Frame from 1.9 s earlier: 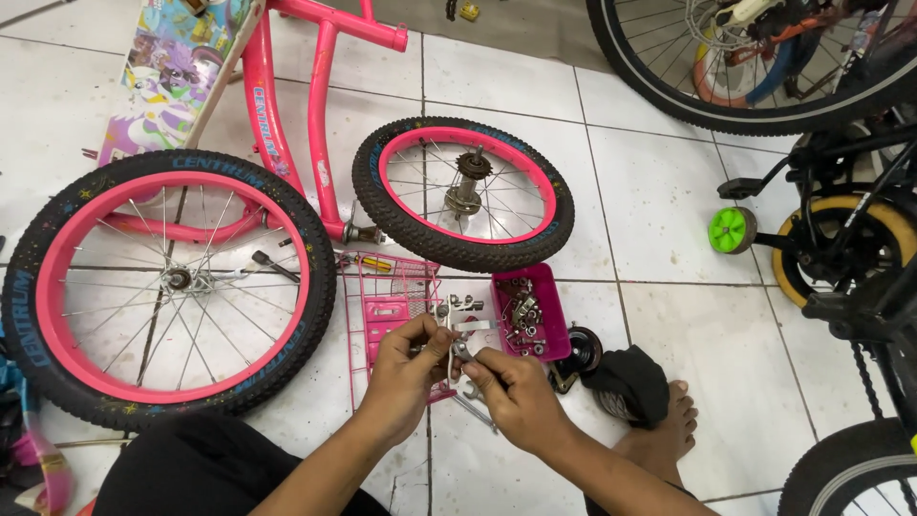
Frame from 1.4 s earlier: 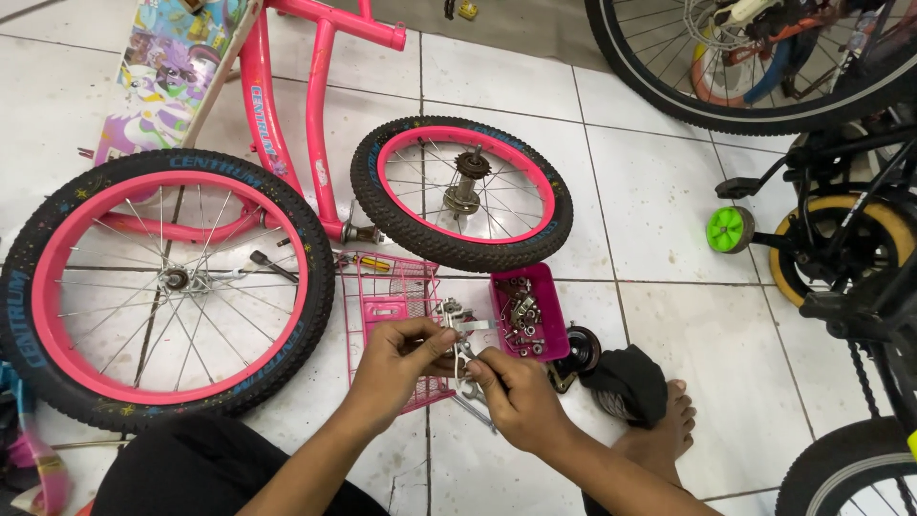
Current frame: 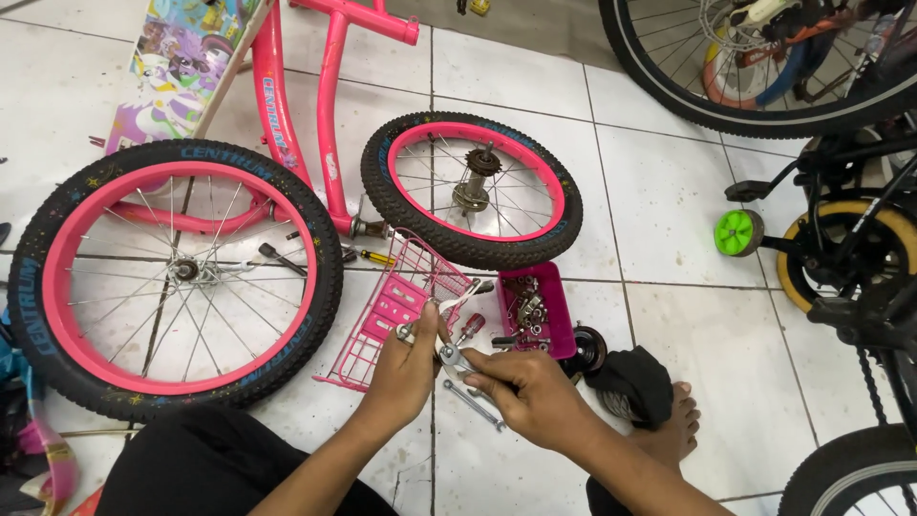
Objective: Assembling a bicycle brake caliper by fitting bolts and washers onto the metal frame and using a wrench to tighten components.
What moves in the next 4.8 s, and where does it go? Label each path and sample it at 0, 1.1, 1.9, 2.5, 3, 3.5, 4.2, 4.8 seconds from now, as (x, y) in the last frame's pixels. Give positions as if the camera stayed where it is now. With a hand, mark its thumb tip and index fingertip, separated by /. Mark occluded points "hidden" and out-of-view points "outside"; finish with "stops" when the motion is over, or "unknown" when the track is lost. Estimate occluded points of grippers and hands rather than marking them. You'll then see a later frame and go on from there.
white bicycle brake caliper: (441, 327) (431, 326) (437, 334) (429, 333) (424, 327) (425, 329) (428, 332) (447, 368)
silver open-ended wrench: (468, 365) (465, 358) (465, 372) (455, 379) (452, 369) (453, 374) (460, 369) (468, 389)
left hand: (430, 304)/(447, 349) (403, 301)/(436, 350) (437, 303)/(459, 365) (398, 298)/(447, 363) (403, 290)/(443, 356) (405, 300)/(445, 363) (416, 298)/(458, 359) (463, 328)/(484, 383)
right hand: (467, 381)/(458, 355) (462, 364)/(496, 375) (464, 380)/(487, 385) (456, 389)/(463, 375) (466, 389)/(467, 376) (464, 390)/(468, 368) (468, 383)/(488, 366) (482, 394)/(500, 387)

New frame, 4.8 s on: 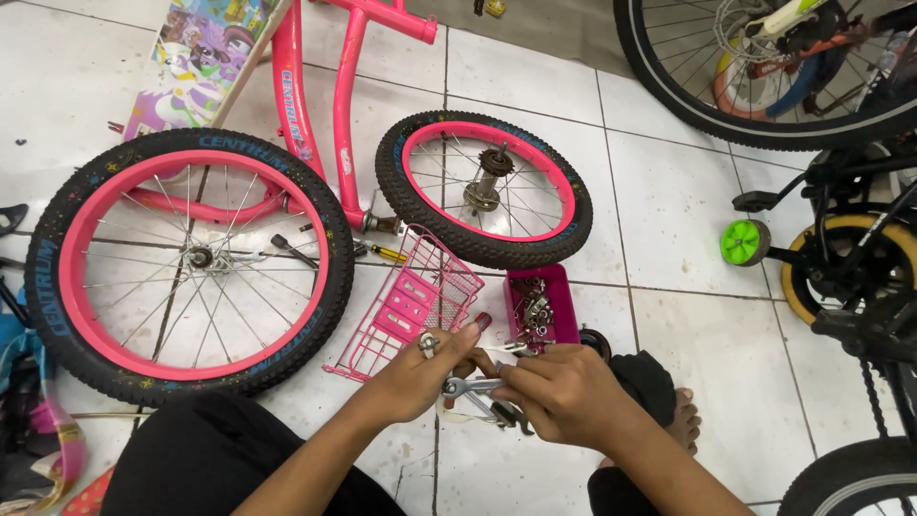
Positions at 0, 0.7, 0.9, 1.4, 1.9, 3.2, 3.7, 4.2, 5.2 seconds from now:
white bicycle brake caliper: (458, 364) (458, 333) (461, 330) (468, 337) stops
silver open-ended wrench: (479, 386) (518, 352) (558, 353) (507, 355) (506, 337) stops
left hand: (476, 325)/(495, 380) (470, 308)/(491, 330) (464, 302)/(493, 326) (478, 322)/(495, 329) (487, 328)/(492, 331) (490, 329)/(494, 368) (487, 328)/(481, 370) (482, 325)/(496, 345) (484, 319)/(477, 368)
right hand: (493, 390)/(511, 385) (569, 343)/(572, 355) (519, 348)/(540, 369) (478, 363)/(482, 379) (476, 359)/(479, 373) (474, 372)/(476, 355) (473, 369)/(475, 370) (474, 360)/(482, 380) (476, 378)/(477, 364)

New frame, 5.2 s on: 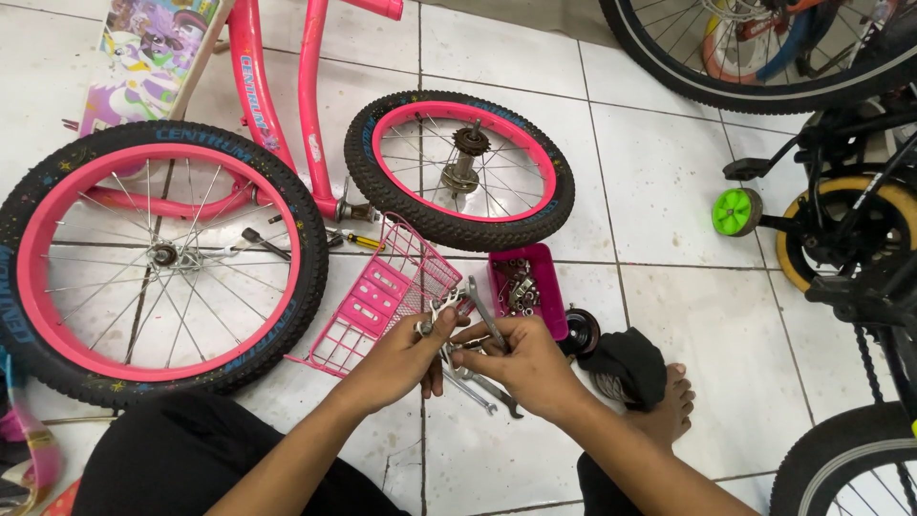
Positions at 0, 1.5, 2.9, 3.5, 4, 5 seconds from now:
white bicycle brake caliper: (443, 325) (444, 327) (422, 315) (412, 303) (407, 296) (413, 319)
silver open-ended wrench: (486, 315) (486, 315) (478, 335) (474, 336) (442, 346) (451, 348)
left hand: (457, 303)/(454, 354) (460, 303)/(459, 353) (442, 309)/(441, 339) (396, 281)/(427, 326) (399, 287)/(426, 319) (416, 291)/(417, 339)
right hand: (453, 364)/(455, 350) (455, 352)/(457, 355) (467, 350)/(473, 352) (493, 362)/(500, 394) (456, 369)/(477, 403) (472, 351)/(504, 371)

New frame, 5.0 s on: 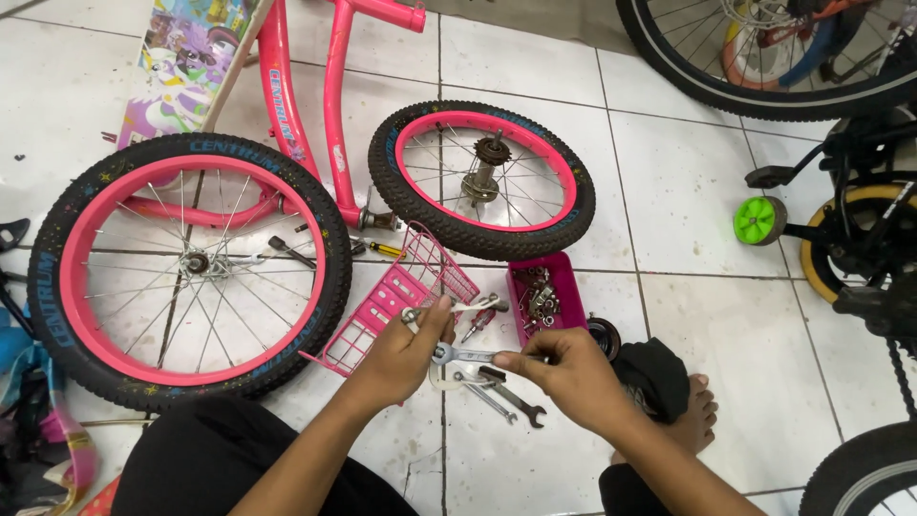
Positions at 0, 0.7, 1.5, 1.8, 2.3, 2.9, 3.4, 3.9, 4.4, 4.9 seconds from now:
white bicycle brake caliper: (440, 327) (447, 323) (468, 331) (476, 335) (470, 331) (470, 333) (443, 314) (438, 310) (438, 313) (464, 336)
silver open-ended wrench: (476, 355) (543, 302) (522, 318) (519, 321) (522, 315) (530, 314) (504, 328) (473, 358) (474, 356) (497, 365)
left hand: (444, 299)/(444, 346) (464, 304)/(442, 340) (478, 340)/(478, 360) (493, 344)/(475, 373) (480, 336)/(470, 366) (475, 339)/(475, 366) (441, 313)/(456, 332) (441, 309)/(456, 328) (444, 313)/(451, 336) (466, 336)/(452, 366)
right hand: (497, 358)/(529, 380) (545, 330)/(572, 381) (480, 356)/(499, 358) (478, 355)/(517, 360) (481, 355)/(501, 351) (482, 361)/(523, 345) (510, 351)/(508, 368) (483, 378)/(491, 408) (489, 370)/(489, 397) (514, 364)/(517, 372)

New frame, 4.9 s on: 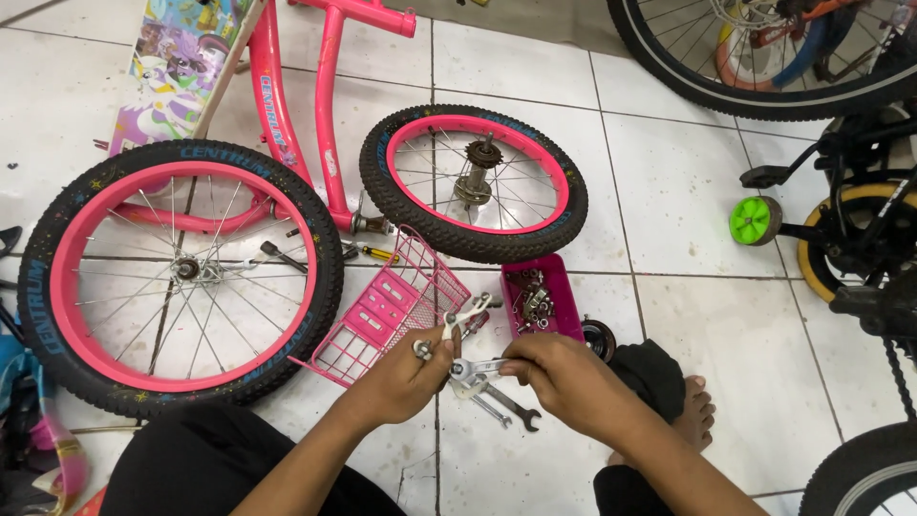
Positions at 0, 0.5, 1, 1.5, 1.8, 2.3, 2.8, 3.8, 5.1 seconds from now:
silver open-ended wrench: (487, 367) (493, 357) (503, 339) (492, 340) (490, 340) (485, 346) (494, 344) (490, 347) (495, 338)
left hand: (454, 338)/(441, 368) (462, 345)/(444, 370) (449, 325)/(462, 349) (461, 335)/(459, 362) (458, 329)/(469, 351) (461, 331)/(476, 356) (462, 333)/(477, 352) (462, 335)/(477, 341) (460, 330)/(478, 338)
right hand: (504, 365)/(508, 373) (535, 338)/(525, 342) (474, 369)/(485, 363) (468, 361)/(473, 364) (475, 360)/(468, 361) (468, 360)/(471, 365) (468, 359)/(471, 364) (470, 357)/(478, 367) (467, 353)/(472, 355)

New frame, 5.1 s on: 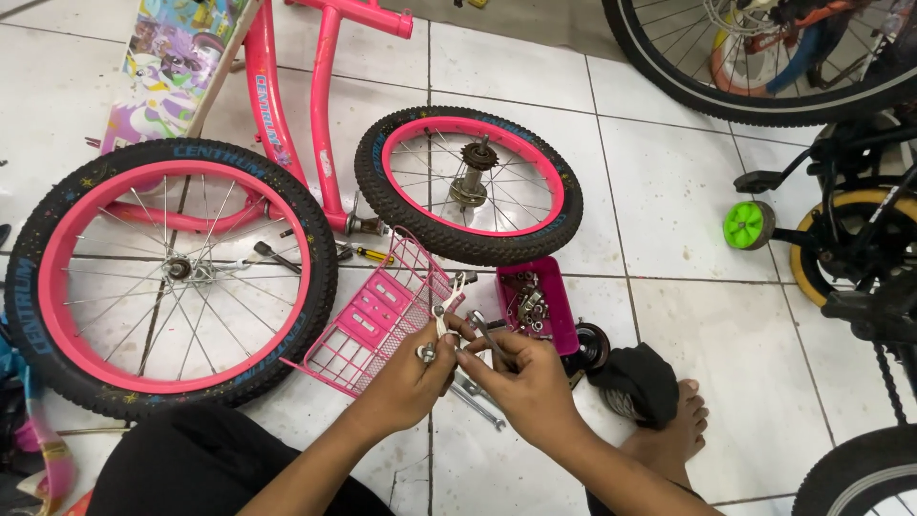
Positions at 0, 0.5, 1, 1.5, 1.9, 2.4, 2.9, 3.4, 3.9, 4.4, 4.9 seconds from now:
white bicycle brake caliper: (443, 328) (445, 329) (446, 331) (444, 326) (443, 327) (442, 327) (421, 314) (420, 316) (424, 314) (458, 351) (442, 327)
silver open-ended wrench: (490, 341) (490, 345) (489, 346) (483, 345) (483, 349) (473, 360) (468, 352) (459, 354) (459, 352) (484, 371) (527, 354)
left hand: (455, 333)/(473, 342) (457, 334)/(481, 342) (459, 336)/(473, 346) (449, 331)/(470, 344) (454, 336)/(476, 339) (454, 333)/(482, 328) (429, 314)/(450, 302) (430, 319)/(448, 304) (428, 316)/(456, 317) (458, 365)/(447, 381) (446, 325)/(480, 320)
right hand: (462, 356)/(467, 359) (463, 359)/(457, 354) (463, 356)/(472, 371) (462, 357)/(480, 370) (461, 354)/(466, 357) (485, 369)/(460, 348) (474, 376)/(473, 382) (464, 375)/(466, 404) (481, 376)/(467, 370) (542, 361)/(476, 345) (498, 358)/(510, 339)

